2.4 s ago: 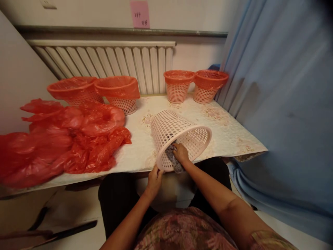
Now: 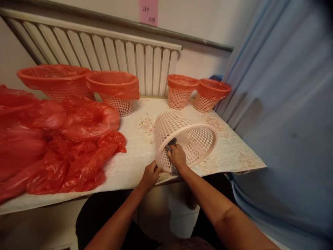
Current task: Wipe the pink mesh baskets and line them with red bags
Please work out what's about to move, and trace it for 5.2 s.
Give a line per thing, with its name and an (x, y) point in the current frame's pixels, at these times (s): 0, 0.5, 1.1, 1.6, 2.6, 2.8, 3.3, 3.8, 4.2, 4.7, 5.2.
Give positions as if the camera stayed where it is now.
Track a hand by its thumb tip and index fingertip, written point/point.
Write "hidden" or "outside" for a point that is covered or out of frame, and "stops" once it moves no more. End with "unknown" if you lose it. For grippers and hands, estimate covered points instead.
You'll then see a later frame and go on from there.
unlined pink mesh basket: (183, 140) (183, 138) (181, 133) (185, 133) stops
gray wiping cloth: (172, 150) (173, 157) (169, 144) stops
left hand: (161, 166)/(162, 165) (165, 169)/(166, 167) (159, 161)/(157, 161) (170, 177)/(167, 165) (148, 165)/(151, 157) (147, 163)/(144, 154) (150, 164)/(147, 155) (150, 149)/(147, 142) (152, 140)/(149, 133) (150, 134)/(146, 127) (154, 142)/(153, 135)
right hand: (169, 151)/(170, 146) (169, 150)/(171, 146) (167, 143)/(167, 139) stops

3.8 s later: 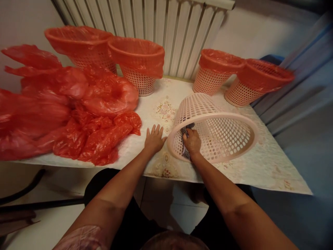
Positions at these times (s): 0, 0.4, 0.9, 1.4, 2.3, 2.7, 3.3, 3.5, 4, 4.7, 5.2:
unlined pink mesh basket: (209, 129) (210, 129) (210, 130) (210, 129) (209, 129) (208, 128) (205, 128) (205, 128) (202, 127) (203, 129) (206, 129)
gray wiping cloth: (187, 135) (187, 138) (186, 139) (187, 136) (187, 132) (187, 131) (188, 129) (187, 129) (188, 128) (187, 130) (187, 133)
left hand: (165, 137)/(163, 128) (168, 127)/(166, 119) (168, 120)/(164, 112) (170, 130)/(170, 123) (174, 158)/(174, 149) (177, 170)/(176, 155) (173, 173)/(181, 166) (177, 176)/(187, 170) (210, 178)/(217, 168) (180, 167)/(180, 170) (174, 151)/(174, 150)

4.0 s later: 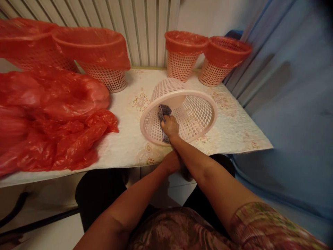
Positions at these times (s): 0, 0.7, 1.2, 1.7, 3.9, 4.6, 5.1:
unlined pink mesh basket: (177, 112) (178, 114) (178, 113) (173, 110) (173, 117) stops
gray wiping cloth: (164, 116) (164, 118) (164, 121) (157, 133) (174, 124) (171, 129) (171, 139)
left hand: (188, 156)/(194, 146) (159, 153)/(160, 156) (151, 140)/(153, 139) (148, 140)/(150, 141) (146, 141)/(142, 146) stops
right hand: (164, 121)/(164, 117) (163, 122)/(164, 117) (163, 122)/(164, 115) (154, 120)/(151, 115) (173, 107)/(172, 106) (168, 112)/(167, 110) (171, 129)/(166, 125)

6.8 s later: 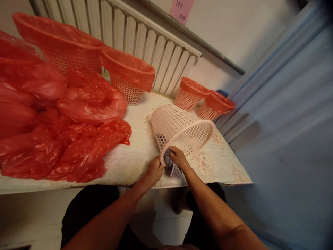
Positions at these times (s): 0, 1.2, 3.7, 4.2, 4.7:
unlined pink mesh basket: (180, 135) (187, 135) (194, 142) stops
gray wiping cloth: (172, 164) (173, 164) hidden hidden (176, 150)

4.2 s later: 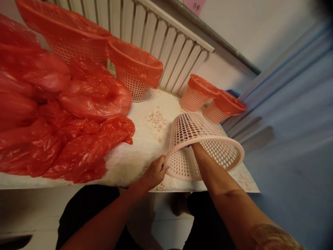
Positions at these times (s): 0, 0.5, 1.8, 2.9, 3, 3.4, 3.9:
unlined pink mesh basket: (201, 147) (202, 147) (202, 147) (203, 158) (208, 160) (197, 157) (215, 168)
gray wiping cloth: hidden (182, 153) (181, 169) (186, 177) (188, 178) (187, 176) (188, 179)
left hand: (167, 166)/(165, 167) (167, 166)/(166, 167) (169, 168)/(167, 168) (174, 190)/(172, 190) (182, 191)/(180, 193) (177, 192)/(174, 184) (186, 196)/(185, 196)

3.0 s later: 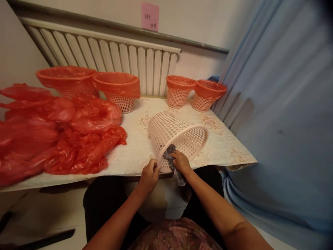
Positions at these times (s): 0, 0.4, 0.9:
unlined pink mesh basket: (176, 140) (174, 141) (181, 144)

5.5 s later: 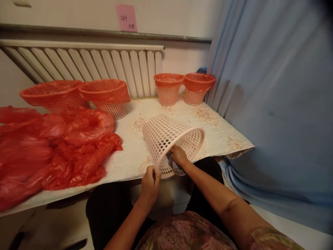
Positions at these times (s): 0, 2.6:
unlined pink mesh basket: (171, 144) (178, 152)
left hand: (159, 171)/(158, 173) (163, 186)/(158, 169)

